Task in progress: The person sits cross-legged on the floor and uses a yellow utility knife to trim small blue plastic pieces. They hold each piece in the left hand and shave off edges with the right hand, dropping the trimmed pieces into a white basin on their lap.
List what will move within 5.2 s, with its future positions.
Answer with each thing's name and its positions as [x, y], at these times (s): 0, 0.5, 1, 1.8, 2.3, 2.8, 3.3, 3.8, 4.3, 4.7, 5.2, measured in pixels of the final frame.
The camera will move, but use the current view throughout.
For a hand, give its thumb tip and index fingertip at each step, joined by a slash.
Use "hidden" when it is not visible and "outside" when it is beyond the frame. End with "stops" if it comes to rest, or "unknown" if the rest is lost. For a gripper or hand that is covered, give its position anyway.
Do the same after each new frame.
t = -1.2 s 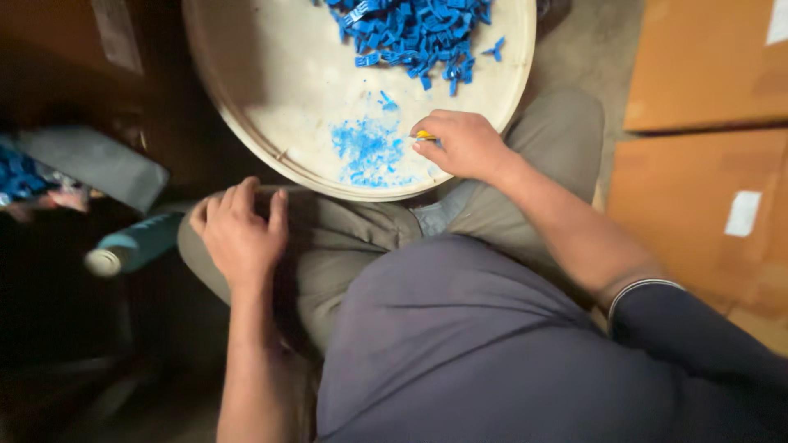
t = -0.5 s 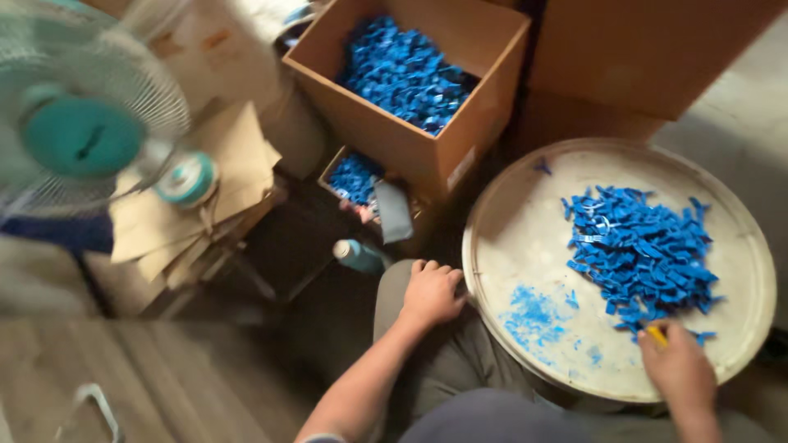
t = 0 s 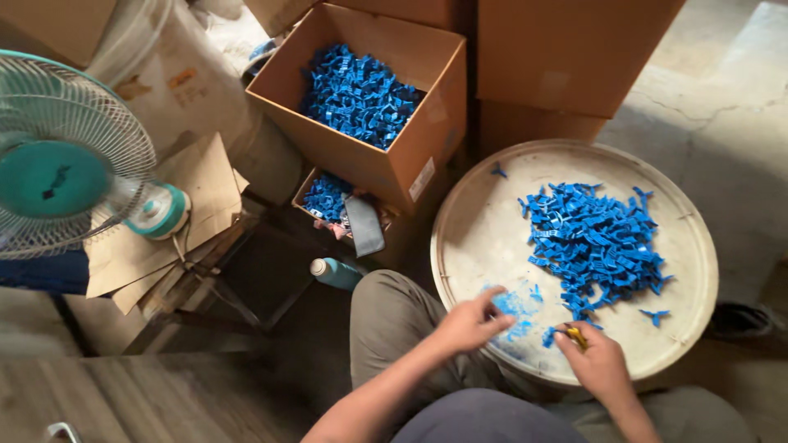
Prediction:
yellow utility knife: [574, 335] [599, 327] [590, 357] [585, 361] [567, 340] [569, 347] [591, 367] [579, 366] stops
small blue plastic piece: [549, 336] [575, 324] [571, 360] [573, 358] [551, 334] [555, 328] [565, 370] [566, 364] stops
left hand: [508, 319]/[502, 291] [560, 333]/[565, 333] [564, 351]/[572, 360] [567, 352]/[574, 363] [548, 332]/[553, 341] [558, 326]/[564, 327] [563, 360]/[567, 364] [562, 360]/[566, 372] [561, 356]/[569, 366] stops
right hand: [557, 331]/[561, 325] [597, 338]/[591, 328] [557, 363]/[583, 356] [558, 370]/[595, 378] [544, 334]/[558, 342] [553, 351]/[555, 360] [563, 366]/[582, 353] [551, 375]/[585, 377] [555, 370]/[587, 375] stops

